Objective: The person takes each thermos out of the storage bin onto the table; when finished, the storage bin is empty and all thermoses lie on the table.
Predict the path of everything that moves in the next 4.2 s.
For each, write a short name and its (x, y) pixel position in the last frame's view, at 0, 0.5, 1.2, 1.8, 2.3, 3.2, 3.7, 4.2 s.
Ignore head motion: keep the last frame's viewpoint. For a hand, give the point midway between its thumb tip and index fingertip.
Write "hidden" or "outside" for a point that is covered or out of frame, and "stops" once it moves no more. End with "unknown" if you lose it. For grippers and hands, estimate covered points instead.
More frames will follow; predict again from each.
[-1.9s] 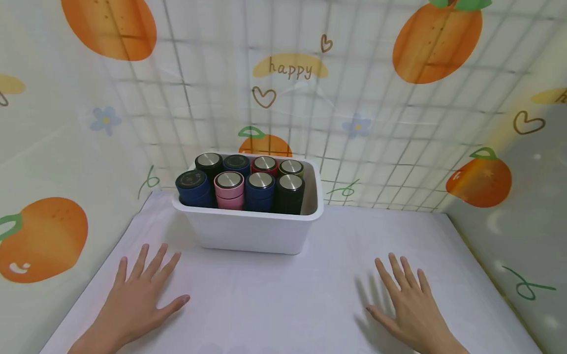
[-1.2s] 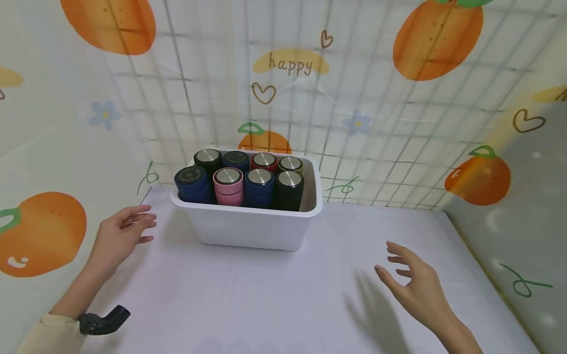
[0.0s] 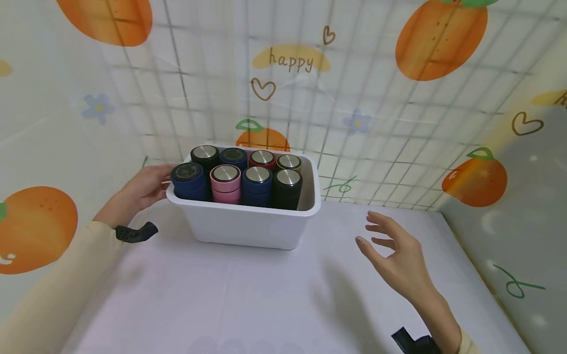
right hand: (359, 228) (343, 213) (330, 196) (310, 191) (299, 185) (286, 182) stops

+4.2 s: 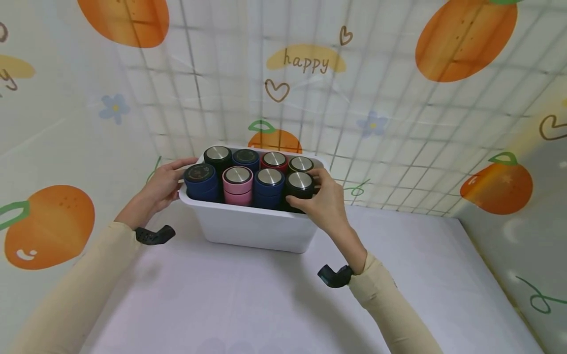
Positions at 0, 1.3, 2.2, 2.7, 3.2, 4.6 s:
black thermos with steel cap: (298, 195) (304, 181) (318, 161) (339, 150) (361, 149) (378, 180)
right hand: (295, 185) (304, 158) (323, 125) (343, 112) (372, 110) (388, 150)

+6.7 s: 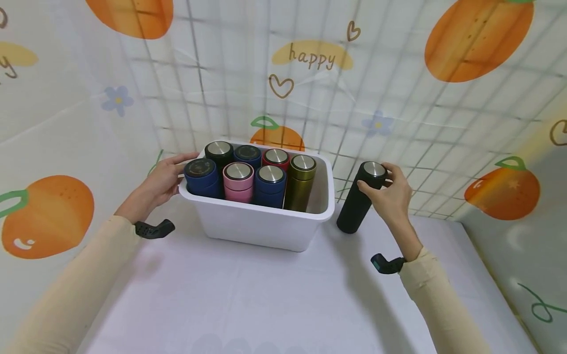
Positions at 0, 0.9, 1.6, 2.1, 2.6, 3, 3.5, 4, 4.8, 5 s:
right hand: (368, 173) (366, 186) (384, 167) (370, 156) (342, 156) (327, 151) (314, 151) (306, 157) (297, 165) (298, 167)

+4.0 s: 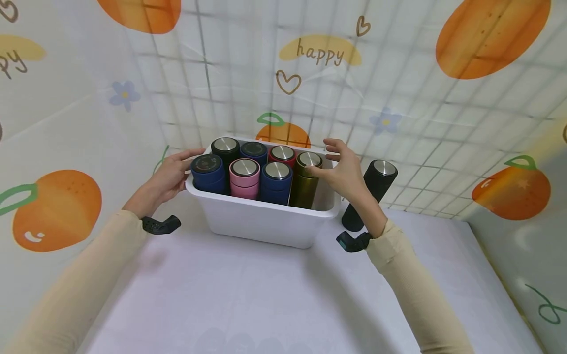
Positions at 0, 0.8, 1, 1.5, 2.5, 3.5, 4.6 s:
gold thermos: (305, 182) (304, 181) (304, 181) (305, 182) (309, 176) (320, 157) (344, 145)
right hand: (312, 154) (303, 162) (304, 164) (303, 167) (308, 153) (323, 131) (348, 113)

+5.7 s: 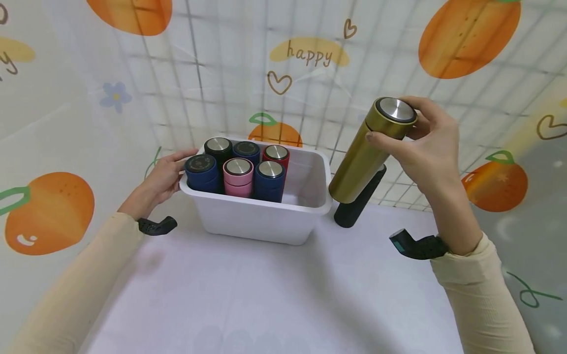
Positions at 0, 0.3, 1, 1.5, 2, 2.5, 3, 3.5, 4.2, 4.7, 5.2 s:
gold thermos: (369, 151) (378, 154) (391, 167) (401, 179) (412, 188) (413, 197) (417, 199) (414, 197) (404, 196) (398, 196) (393, 196)
right hand: (377, 119) (385, 122) (400, 138) (409, 150) (420, 159) (426, 169) (429, 173) (424, 172) (415, 171) (407, 172) (403, 172)

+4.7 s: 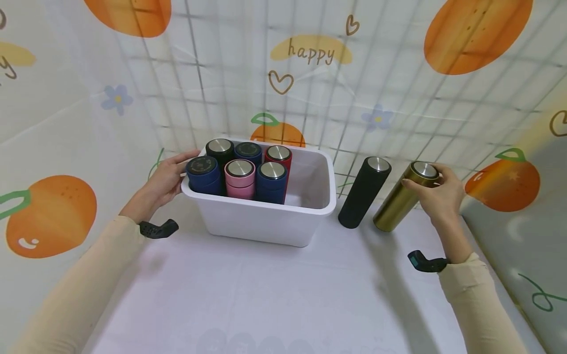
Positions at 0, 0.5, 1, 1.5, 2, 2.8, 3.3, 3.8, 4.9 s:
right hand: (414, 171) (409, 172) (408, 175) (410, 175) (418, 174) (427, 172) (417, 170) (402, 170) (360, 174)

